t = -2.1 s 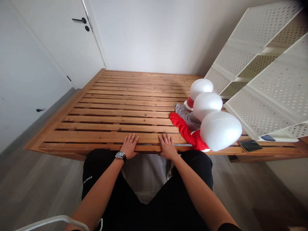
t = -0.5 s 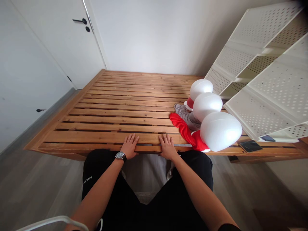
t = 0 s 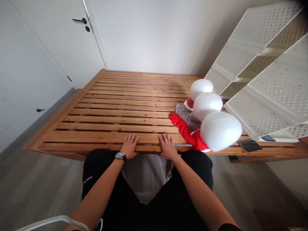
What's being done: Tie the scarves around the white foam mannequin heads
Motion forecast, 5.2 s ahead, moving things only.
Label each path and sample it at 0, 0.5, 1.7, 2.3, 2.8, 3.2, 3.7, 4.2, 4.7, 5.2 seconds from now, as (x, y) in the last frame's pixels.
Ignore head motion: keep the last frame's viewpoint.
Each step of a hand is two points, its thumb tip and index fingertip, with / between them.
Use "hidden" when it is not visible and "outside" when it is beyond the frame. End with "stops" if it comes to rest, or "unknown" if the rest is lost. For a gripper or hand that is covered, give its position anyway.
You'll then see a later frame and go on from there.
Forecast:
white foam mannequin head: (220, 132) (220, 132) (220, 132) (220, 132) (220, 132) (220, 132) (220, 132) (215, 129) (216, 130) (301, 113)
bright red scarf: (187, 133) (187, 133) (187, 133) (187, 133) (187, 133) (187, 133) (187, 133) (187, 133) (187, 133) (176, 134)

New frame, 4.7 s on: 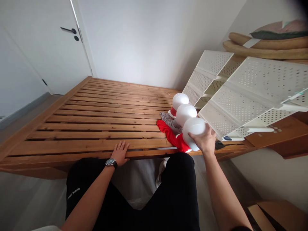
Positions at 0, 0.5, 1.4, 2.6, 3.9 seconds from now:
white foam mannequin head: (194, 133) (232, 115) (144, 124) (145, 125) (147, 124)
bright red scarf: (172, 137) (166, 133) (140, 150) (140, 151) (142, 153)
left hand: (128, 158)/(129, 144) (136, 152)/(131, 139) (137, 151)/(136, 147) (141, 143)/(142, 142) unknown
right hand: (190, 133)/(208, 123) (226, 154)/outside (138, 125)/(152, 113) (147, 140)/(146, 143) (144, 140)/(145, 143)

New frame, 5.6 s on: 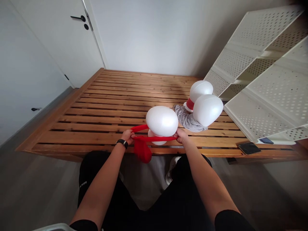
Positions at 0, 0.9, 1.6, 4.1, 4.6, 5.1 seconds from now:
white foam mannequin head: (161, 123) (161, 123) (161, 123) (156, 130) (148, 124) (135, 118)
bright red scarf: (143, 142) (141, 144) (151, 142) (151, 116) stops
left hand: (135, 129)/(130, 130) (144, 132)/(144, 132) (140, 132)/(141, 130) (146, 140)/(148, 137) (136, 133)/(139, 132) (139, 138)/(132, 129)
right hand: (173, 124)/(172, 128) (148, 144)/(146, 135) (169, 151)/(165, 148) (161, 141)/(160, 134) (147, 144)/(148, 136) (144, 148)/(146, 133)

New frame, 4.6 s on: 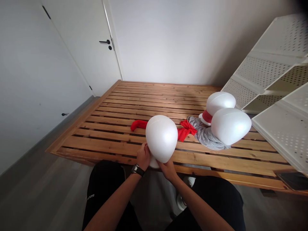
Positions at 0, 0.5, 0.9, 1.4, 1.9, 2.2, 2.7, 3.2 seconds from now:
white foam mannequin head: (161, 140) (147, 134) (119, 100) (126, 100) stops
left hand: (148, 146)/(150, 144) (150, 151)/(143, 140) (129, 115)/(121, 111) (131, 111)/(125, 109) unknown
right hand: (158, 159)/(160, 150) (155, 164)/(158, 147) (159, 162)/(156, 150) (158, 162)/(154, 150) (162, 159)/(161, 148) (215, 146)/(224, 149) (213, 138)/(227, 136) (211, 137)/(230, 136)

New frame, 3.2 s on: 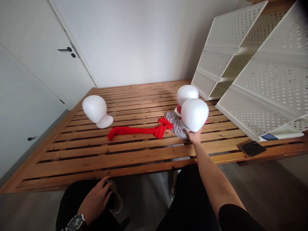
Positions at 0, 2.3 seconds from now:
white foam mannequin head: (194, 116) (137, 141)
gray scarf: (178, 127) (137, 175)
left hand: (110, 192)/(113, 186) (137, 188)/(138, 185)
right hand: (184, 130)/(200, 124) (132, 155)/(147, 146)

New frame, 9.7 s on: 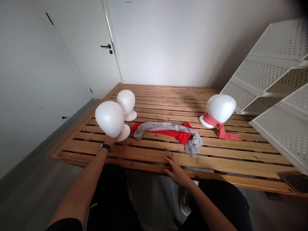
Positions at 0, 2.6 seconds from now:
white foam mannequin head: (219, 109) (209, 105)
coral pink scarf: (219, 128) (206, 129)
right hand: (166, 170)/(165, 159) (219, 128)/(218, 125)

